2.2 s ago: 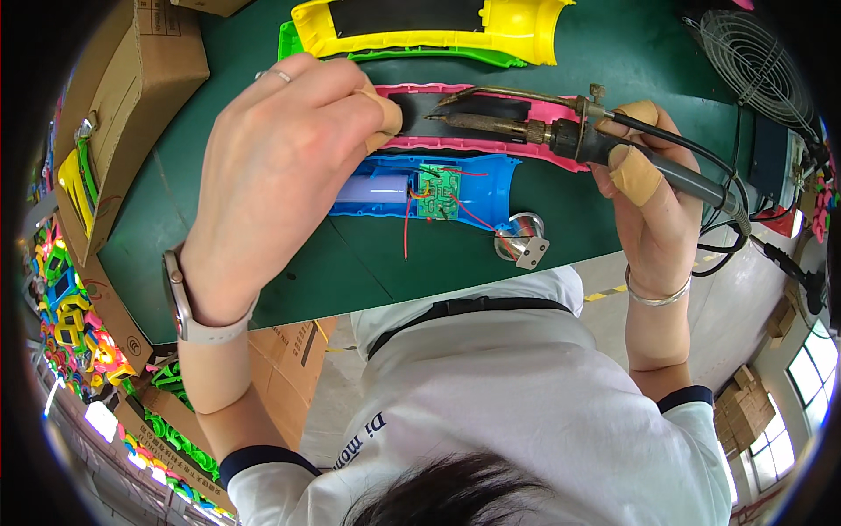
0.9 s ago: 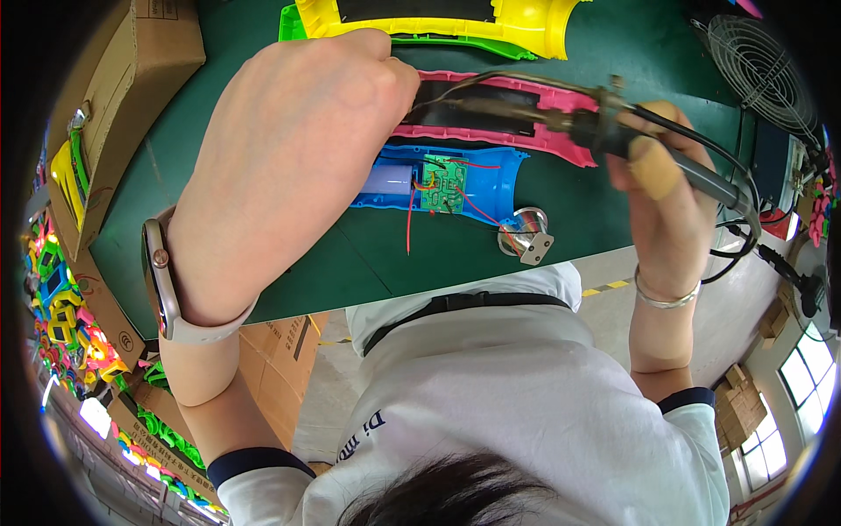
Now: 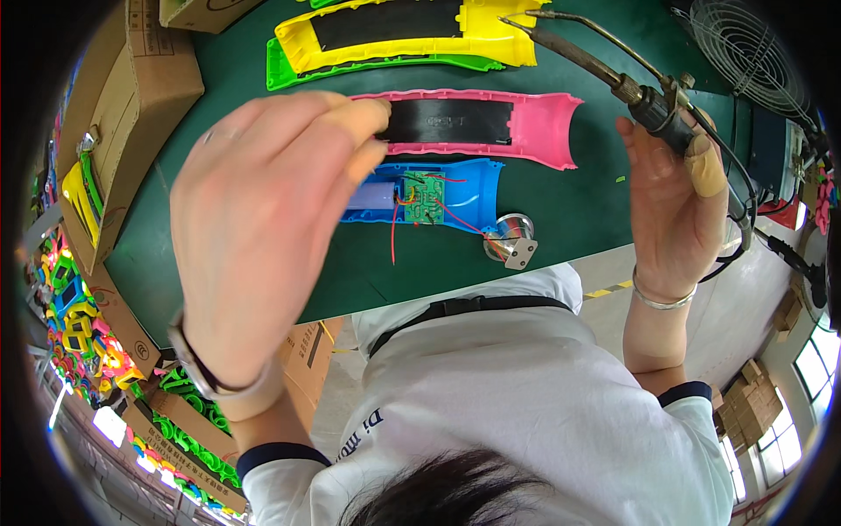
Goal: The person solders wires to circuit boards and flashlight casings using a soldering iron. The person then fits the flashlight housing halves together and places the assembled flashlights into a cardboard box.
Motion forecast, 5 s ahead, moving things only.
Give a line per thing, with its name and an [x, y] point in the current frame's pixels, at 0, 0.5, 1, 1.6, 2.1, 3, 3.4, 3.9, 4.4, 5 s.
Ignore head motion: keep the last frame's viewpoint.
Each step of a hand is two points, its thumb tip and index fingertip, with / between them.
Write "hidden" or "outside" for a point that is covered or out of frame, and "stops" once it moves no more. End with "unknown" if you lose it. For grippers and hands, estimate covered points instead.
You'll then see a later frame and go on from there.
soldering iron with solder feeder: [664, 118] [576, 86] [594, 155] [564, 151] [574, 154] [630, 144] [625, 180] [614, 204] [589, 225] [572, 223]
pink flashlight cover with solar panel: [440, 124] [397, 108] [409, 120] [414, 120] [416, 119] [414, 120] [387, 119] stops
blue flashlight housing with circuit board: [401, 195] [401, 195] [401, 195] [401, 195] [401, 195] [401, 195] [361, 194] [413, 156] [421, 159] [422, 158]
left hand: [366, 163]/[372, 135] [405, 143]/[404, 129] [378, 139]/[382, 120] [377, 140]/[380, 124] [376, 141]/[383, 125] [383, 141]/[384, 126] [320, 217]/[289, 183] [405, 204]/[417, 190] [414, 193]/[406, 182] [407, 191]/[405, 182]
right hand: [713, 154]/[682, 107] [634, 121]/[600, 75] [623, 169]/[616, 127] [579, 170]/[579, 135] [596, 163]/[585, 132] [672, 164]/[638, 126] [657, 209]/[641, 152] [643, 233]/[631, 181] [608, 245]/[612, 202] [591, 240]/[590, 208]

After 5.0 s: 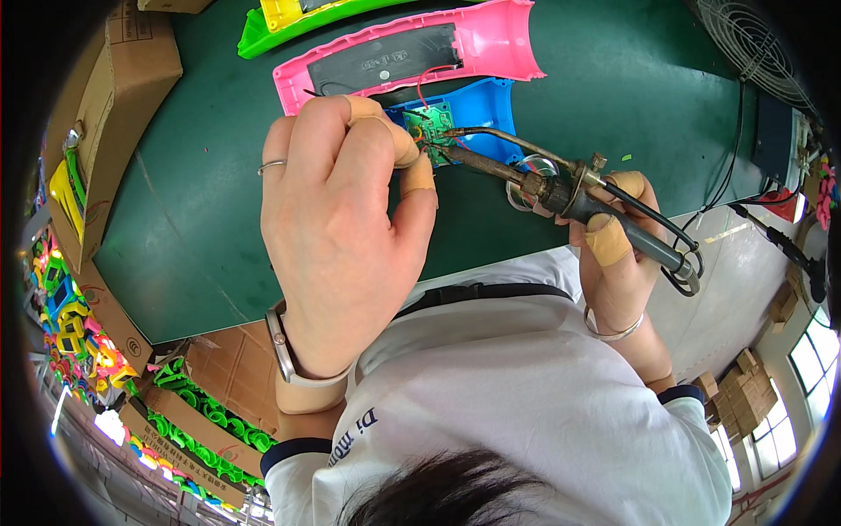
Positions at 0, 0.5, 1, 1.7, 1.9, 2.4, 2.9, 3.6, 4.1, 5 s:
soldering iron with solder feeder: [576, 203] [613, 182] [634, 163] [657, 153] [644, 158] [615, 174] [607, 173] [687, 118] [701, 123] [690, 121]
pink flashlight cover with solar panel: [407, 59] [407, 59] [407, 59] [407, 59] [407, 59] [407, 59] [407, 59] [407, 59] [422, 89] [73, 161]
blue flashlight housing with circuit board: [414, 131] [417, 131] [411, 137] [400, 142] [408, 137] [408, 137] [410, 138] [414, 133] [414, 133] [87, 160]
left hand: [397, 167]/[395, 157] [393, 166]/[390, 156] [397, 154]/[382, 145] [385, 220]/[402, 207] [387, 193]/[407, 161] [377, 185]/[403, 160] [381, 179]/[409, 159] [379, 165]/[398, 144] [355, 141]/[337, 84] [98, 173]/[79, 186]
right hand: [597, 221]/[594, 188] [642, 202]/[627, 169] [678, 190]/[649, 156] [703, 185]/[674, 143] [691, 183]/[657, 133] [642, 191]/[638, 136] [626, 194]/[627, 140] [728, 152]/[698, 115] [729, 159]/[709, 125] [714, 148]/[695, 127]

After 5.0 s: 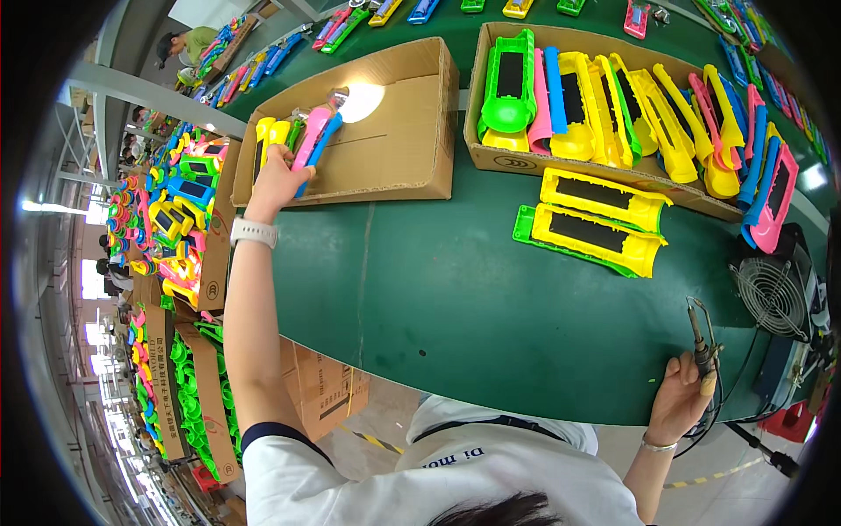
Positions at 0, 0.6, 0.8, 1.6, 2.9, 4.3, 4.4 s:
soldering iron with solder feeder: [704, 359] [703, 373] [700, 378] [710, 363] [655, 324] [637, 348] [637, 348]
yellow flashlight cover with solar panel: [595, 238] [595, 238] [595, 238] [595, 238] [569, 296] [558, 295] [558, 295]
blue flashlight housing with circuit board: [424, 9] [424, 9] [417, 3] [529, 319] [510, 336] stops
left hand: [313, 164]/[288, 151] [400, 24]/[372, 20] [416, 27]/[392, 11] [487, 319]/[513, 288] [554, 312]/[558, 307] stops
right hand: [715, 377]/[707, 363] [714, 386]/[707, 366] [710, 390]/[706, 371] [718, 381]/[713, 359] [676, 348]/[664, 317] [645, 362]/[655, 336] [644, 360]/[653, 336]

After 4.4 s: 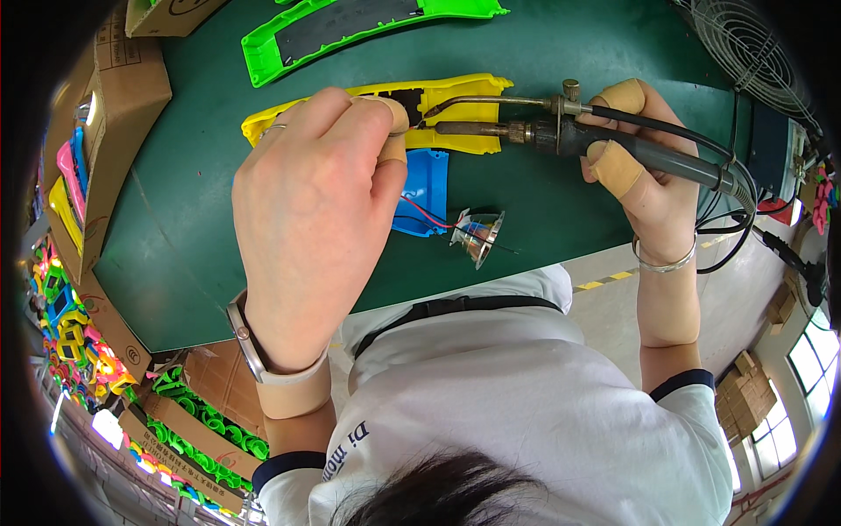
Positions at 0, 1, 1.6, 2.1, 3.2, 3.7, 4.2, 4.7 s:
soldering iron with solder feeder: [568, 137] [662, 122] [663, 112] [666, 113] [522, 117] [450, 140] [422, 154] [470, 131]
left hand: [377, 136]/[382, 123] [379, 135]/[383, 119] [381, 136]/[383, 123] [401, 223]/[418, 192] [273, 149]/[272, 132] [273, 143]/[271, 132] [269, 155]/[272, 136] [266, 160]/[272, 139]
right hand: [589, 156]/[588, 111] [710, 152]/[677, 112] [711, 145]/[675, 98] [714, 144]/[677, 103] [572, 124]/[547, 83] [479, 152]/[481, 101] [445, 173]/[452, 134] [499, 154]/[500, 108]

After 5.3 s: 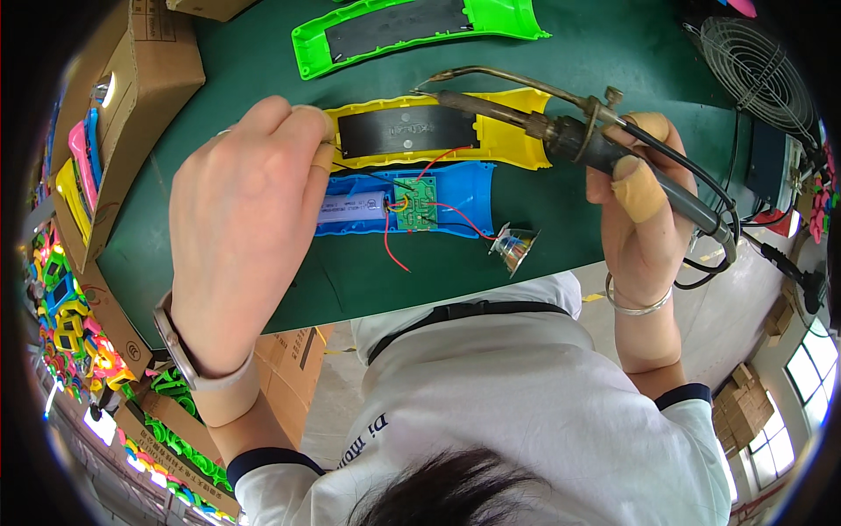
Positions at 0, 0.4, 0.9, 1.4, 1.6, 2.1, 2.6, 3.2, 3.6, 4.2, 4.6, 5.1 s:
soldering iron with solder feeder: [585, 143] [613, 180] [595, 124] [588, 229] [572, 228] [567, 227] [581, 226] [622, 191] [641, 186] [626, 185] [604, 199] [587, 196]
yellow flashlight cover with solar panel: [423, 130] [428, 96] stops
blue flashlight housing with circuit board: [392, 204] [385, 199] [414, 160] [413, 164] [415, 166] [415, 166] [414, 166] [415, 168] [396, 176] [409, 170] stops
left hand: [304, 156]/[305, 136] [358, 259]/[382, 240] [426, 209]/[435, 202] [401, 200]/[395, 190] [391, 201]/[392, 194] [387, 207]/[390, 196] [387, 205]/[388, 198] [387, 190]/[387, 181] [333, 249]/[345, 237] [385, 208]/[407, 195] [380, 210]/[414, 187] [380, 208]/[412, 187]
right hand: [620, 168]/[609, 126] [644, 205]/[633, 155] [648, 162]/[611, 123] [616, 253]/[618, 210] [598, 244]/[601, 210] [587, 241]/[596, 211] [599, 238]/[602, 206] [657, 211]/[640, 179] [678, 211]/[654, 176] [667, 199]/[639, 165] [633, 201]/[621, 163] [613, 200]/[602, 173]

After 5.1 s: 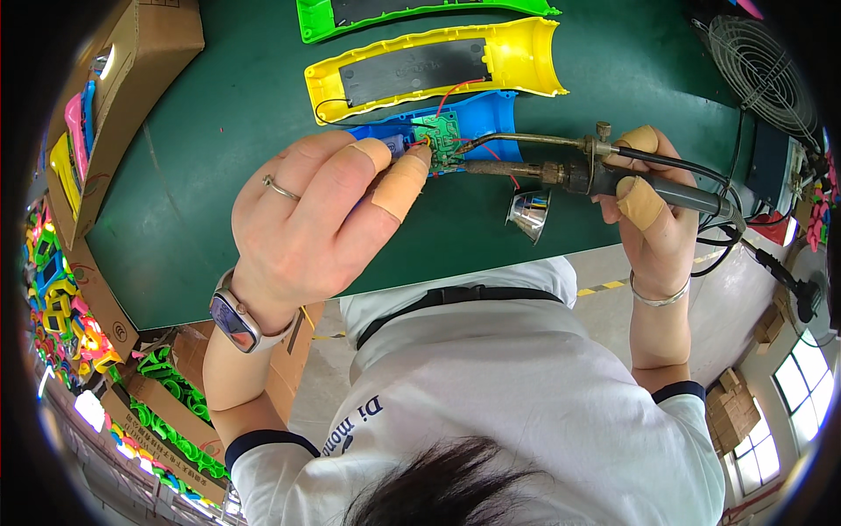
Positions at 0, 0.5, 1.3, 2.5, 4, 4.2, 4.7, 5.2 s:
soldering iron with solder feeder: [591, 178] [638, 168] [697, 137] [692, 146] [689, 133] [683, 122] [615, 12] [622, 115]
yellow flashlight cover with solar panel: [431, 70] [431, 70] [431, 85] [86, 109] stops
blue flashlight housing with circuit board: [407, 138] [407, 138] [100, 93] stops
green flashlight cover with solar panel: [420, 7] [420, 7] [420, 7] [420, 7] [471, 60] [470, 77] [413, 62] [425, 60]
left hand: [377, 179]/[413, 156] [381, 179]/[413, 159] [359, 129]/[355, 81] unknown
right hand: [618, 183]/[606, 156] [672, 177]/[643, 144] [719, 170]/[707, 136] [713, 171]/[695, 142] [717, 167]/[699, 134] [711, 157]/[692, 118] [666, 49]/[626, 23] [658, 136]/[642, 96]

